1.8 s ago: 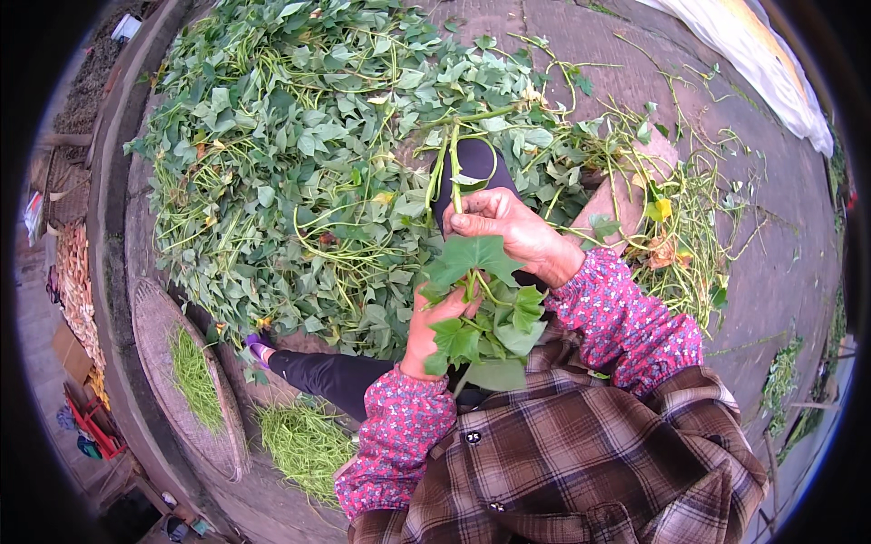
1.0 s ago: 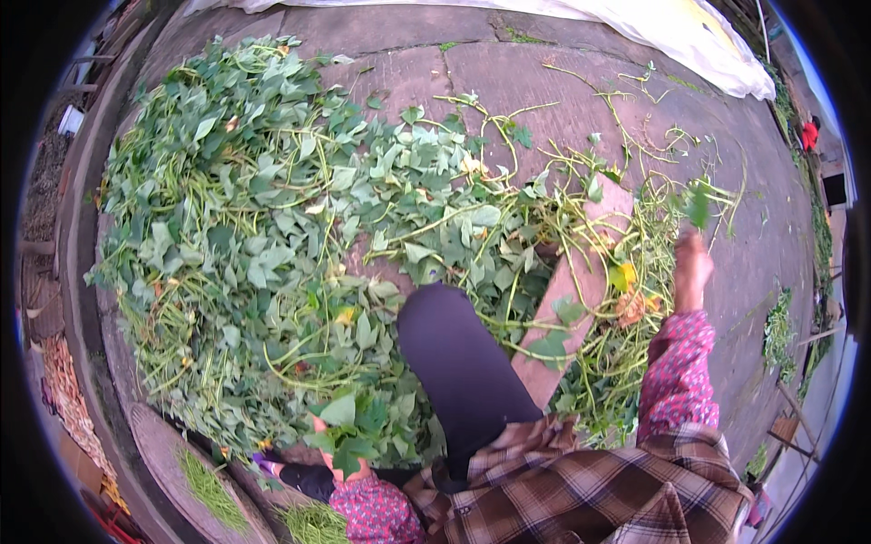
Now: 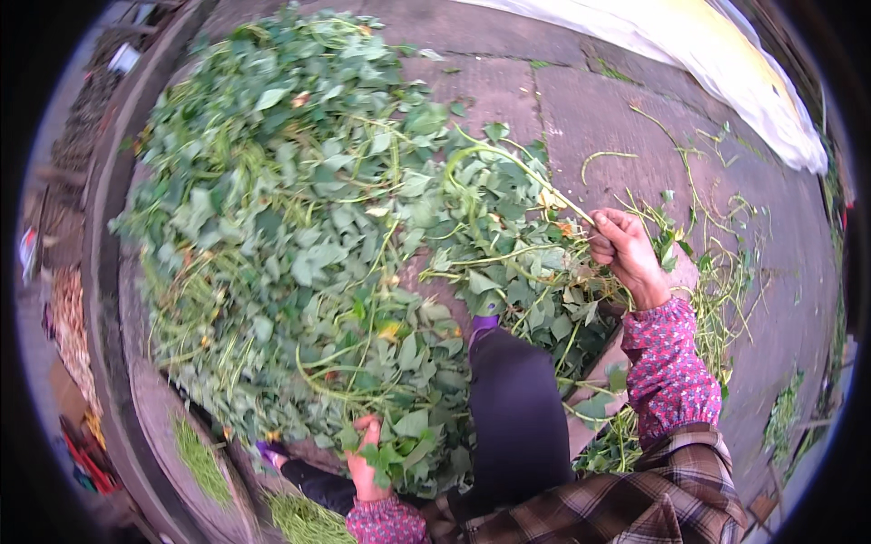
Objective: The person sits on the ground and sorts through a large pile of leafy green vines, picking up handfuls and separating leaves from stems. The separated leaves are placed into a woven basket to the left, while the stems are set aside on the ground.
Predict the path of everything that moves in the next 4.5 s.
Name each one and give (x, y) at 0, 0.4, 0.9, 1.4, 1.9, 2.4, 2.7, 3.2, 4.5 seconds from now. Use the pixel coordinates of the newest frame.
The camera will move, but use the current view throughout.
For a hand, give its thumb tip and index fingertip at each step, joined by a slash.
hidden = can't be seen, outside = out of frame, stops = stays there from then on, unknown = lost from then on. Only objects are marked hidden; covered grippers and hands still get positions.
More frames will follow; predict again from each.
bunch of picked green leaves: (401, 446) (383, 500) (370, 523) (359, 516) (299, 479) (310, 505) (301, 487) (303, 492) (290, 496)
long curved vine with few leaves: (524, 170) (418, 317) (372, 436) (360, 495) (703, 213) hidden hidden hidden hidden
vine with curled stems: (333, 373) (333, 373) (333, 373) (333, 373) (333, 373) (333, 373) (346, 369) (340, 337) (355, 406)
left hand: (373, 423)/(371, 420) (338, 478)/(341, 469) (338, 502)/(327, 477) (320, 499)/(317, 486) (281, 501)/(274, 492) (291, 524)/(287, 515) (277, 485)/(281, 477) (271, 483)/(274, 478) (266, 498)/(266, 489)
right hand: (598, 215)/(586, 225) (573, 307)/(560, 318) (512, 419)/(502, 419) (457, 437)/(464, 429) (774, 232)/(776, 223) (490, 309)/(483, 296) (356, 382)/(351, 381) (321, 355)/(322, 357) (355, 422)/(355, 423)

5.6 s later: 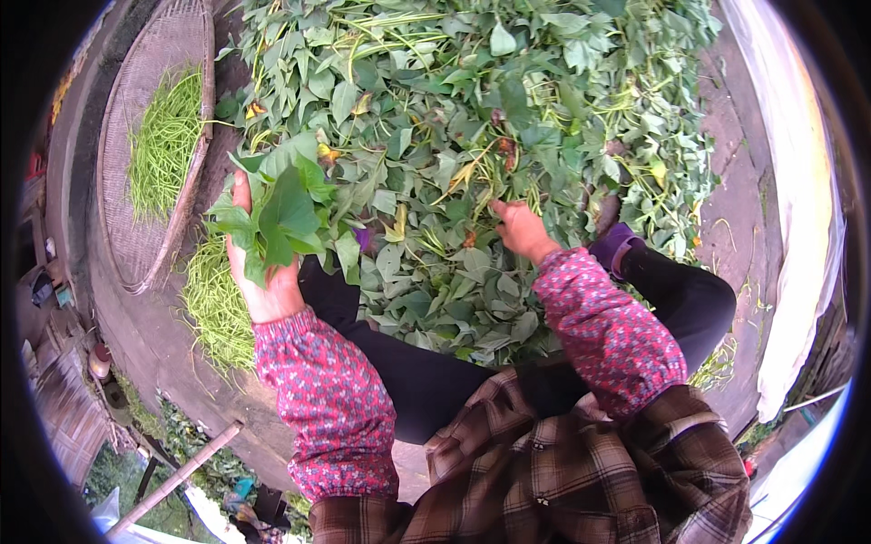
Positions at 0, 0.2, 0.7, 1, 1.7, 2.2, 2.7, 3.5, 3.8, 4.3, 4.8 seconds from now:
bunch of picked green leaves: (279, 211) (282, 201) (276, 192) (311, 224) (492, 394) (491, 398) (488, 402) (318, 254) (330, 265) (423, 324) (497, 348)
short leafy vine sprig: hidden hidden (430, 262) (470, 248) (531, 361) (526, 367) (523, 370) hidden hidden hidden hidden
vine with large leaves: hidden hidden hidden hidden hidden hidden hidden (524, 212) (525, 228) (514, 289) (538, 248)
left hand: (233, 185)/(252, 167) (229, 170)/(246, 158) (228, 158)/(234, 161) (283, 175)/(280, 175) (499, 348)/(498, 343) (505, 364)/(509, 354) (507, 373)/(511, 363) (264, 250)/(265, 214) (272, 236)/(297, 212) (454, 262)/(464, 255) (506, 321)/(515, 301)
right hand: (502, 228)/(493, 209) (476, 249)/(470, 233) (436, 258)/(441, 253) (494, 238)/(491, 238) (546, 367)/(551, 361) (541, 373)/(548, 366) (531, 373)/(534, 364) (534, 230)/(536, 223) (538, 240)/(542, 232) (548, 344)/(542, 336) (560, 336)/(550, 290)

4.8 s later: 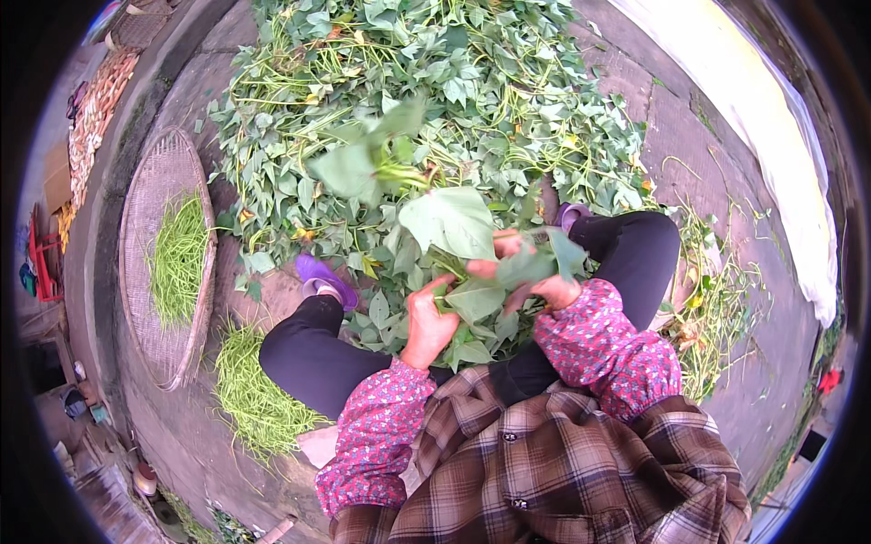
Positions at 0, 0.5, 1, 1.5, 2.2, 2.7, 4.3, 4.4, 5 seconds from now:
bunch of picked green leaves: (460, 326) (434, 346) (410, 333) (391, 308) (442, 339) (423, 325) (266, 280) (263, 278) (301, 268)
vine with large leaves: (442, 224) (471, 216) (470, 250) (461, 282) (473, 291) (479, 289) (488, 189) (472, 202) hidden
left hand: (458, 301)/(458, 281) (427, 302)/(421, 297) (415, 292)/(419, 265) (419, 293)/(416, 279) (464, 310)/(458, 306) (454, 313)/(456, 293) (238, 275)/(241, 260) (236, 272)/(239, 258) (269, 260)/(273, 256)
right hand: (474, 271)/(457, 244) (505, 254)/(497, 238) (515, 284)/(499, 264) (534, 278)/(515, 254) (489, 263)/(483, 249) (500, 277)/(479, 256) (537, 217)/(526, 198) (509, 239)/(502, 226) (452, 165)/(456, 159)

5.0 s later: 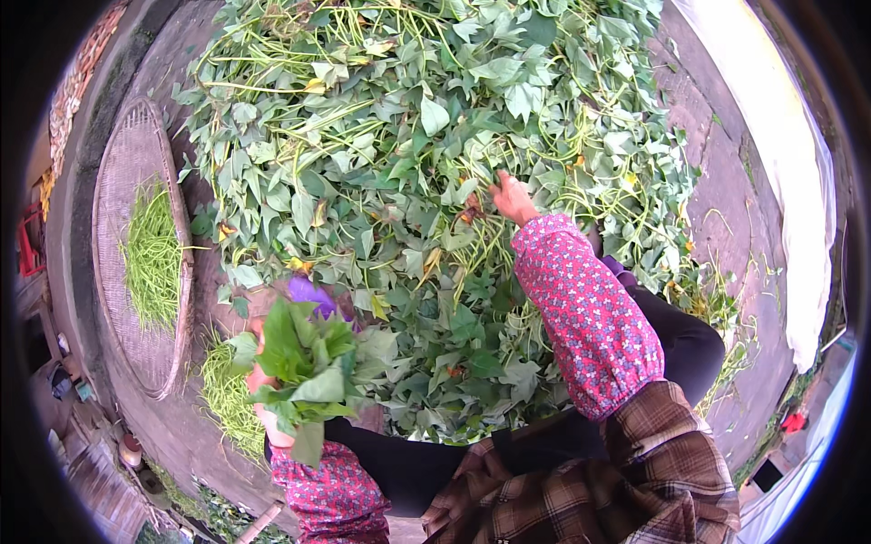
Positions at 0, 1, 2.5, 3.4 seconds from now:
bunch of picked green leaves: (310, 364) (446, 484) (429, 476) (296, 361)
branching vine with long thin stems: (487, 218) (555, 361) (623, 342) (520, 288)
left hand: (268, 360)/(271, 344) (475, 444)/(480, 429) (428, 444)/(418, 434) (246, 348)/(252, 323)
right hand: (487, 188)/(492, 179) (602, 377)/(604, 366) (644, 338)/(634, 338) (535, 269)/(531, 259)

